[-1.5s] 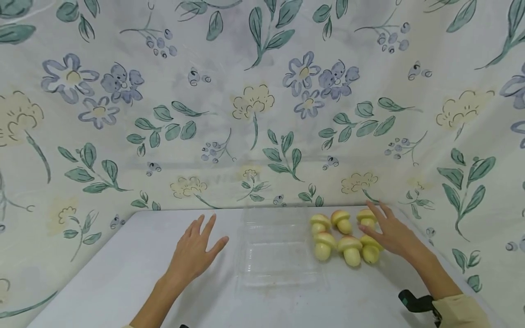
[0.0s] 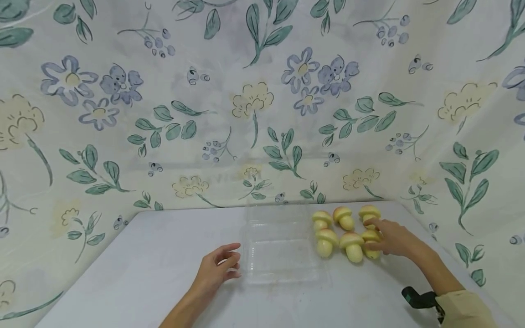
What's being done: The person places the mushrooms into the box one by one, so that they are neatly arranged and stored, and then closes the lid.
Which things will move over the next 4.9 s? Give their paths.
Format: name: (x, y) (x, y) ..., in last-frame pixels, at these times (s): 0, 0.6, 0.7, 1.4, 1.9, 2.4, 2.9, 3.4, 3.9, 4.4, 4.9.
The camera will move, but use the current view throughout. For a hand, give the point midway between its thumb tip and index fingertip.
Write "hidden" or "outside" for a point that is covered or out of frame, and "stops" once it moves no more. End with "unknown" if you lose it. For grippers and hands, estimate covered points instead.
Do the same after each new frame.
pale yellow toy mushroom: (372, 245) (371, 241) (371, 242) (372, 242) (372, 242) (372, 242) (373, 233) (366, 224) (357, 226) (333, 221) (314, 221)
right hand: (349, 235) (351, 241) (351, 241) (352, 243) (352, 243) (352, 241) (352, 233) (346, 224) (339, 225) (316, 221) (296, 221)

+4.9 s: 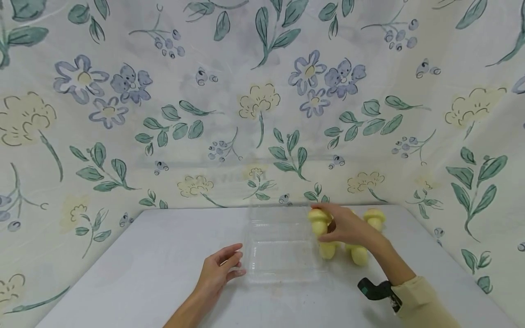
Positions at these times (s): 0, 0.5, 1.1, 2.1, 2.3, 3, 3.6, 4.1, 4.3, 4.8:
pale yellow toy mushroom: (319, 222) (307, 223) (295, 224) (272, 230) (269, 231) (262, 239) (259, 245) stops
right hand: (301, 222) (289, 223) (276, 223) (253, 229) (251, 231) (245, 238) (245, 240) (247, 239) (248, 239) (256, 236)

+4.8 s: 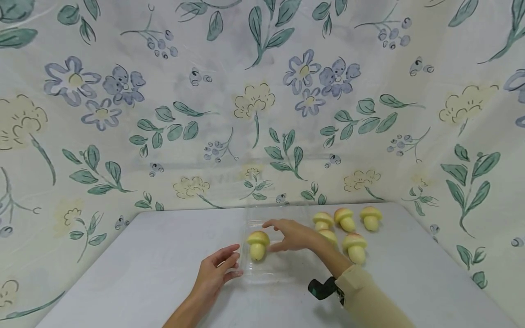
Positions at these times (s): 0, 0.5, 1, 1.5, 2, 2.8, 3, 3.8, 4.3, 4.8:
right hand: (253, 237) (272, 230) (292, 227) (304, 228) (315, 228) (328, 226) (332, 226) (335, 238) (334, 243) (334, 245)

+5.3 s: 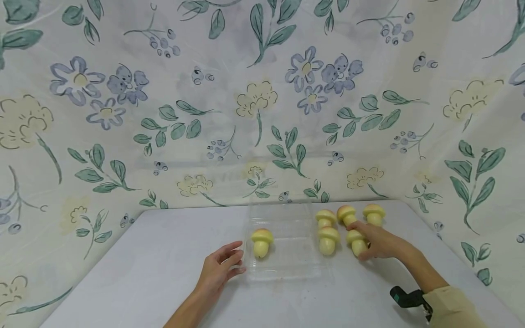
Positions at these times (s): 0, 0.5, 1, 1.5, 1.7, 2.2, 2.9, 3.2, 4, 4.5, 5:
pale yellow toy mushroom: (358, 242) (358, 243) (358, 240) (353, 234) (351, 232) (333, 218) (312, 212) (304, 215) (299, 220) (292, 226) (289, 231)
right hand: (337, 243) (338, 242) (337, 239) (333, 235) (331, 232) (314, 218) (292, 213) (285, 216) (280, 221) (273, 227) (270, 232)

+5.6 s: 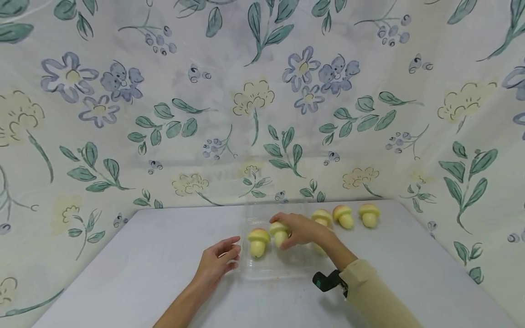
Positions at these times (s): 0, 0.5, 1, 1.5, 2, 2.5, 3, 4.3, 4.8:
right hand: (262, 234) (262, 236) (264, 235) (269, 235) (267, 236) (267, 236) (274, 231) (306, 225) (307, 229)

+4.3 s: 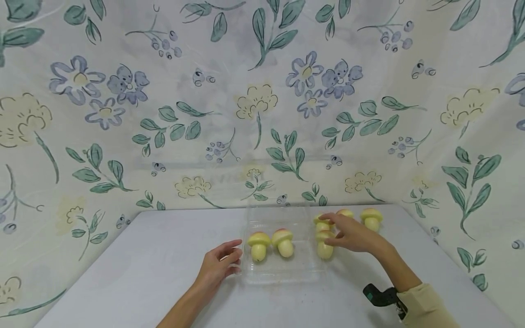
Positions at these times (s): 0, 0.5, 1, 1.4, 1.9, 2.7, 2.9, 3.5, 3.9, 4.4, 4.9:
right hand: (308, 229) (309, 233) (309, 238) (309, 239) (311, 241) (309, 242) (310, 242) (310, 244) (311, 243) (313, 239) (315, 236)

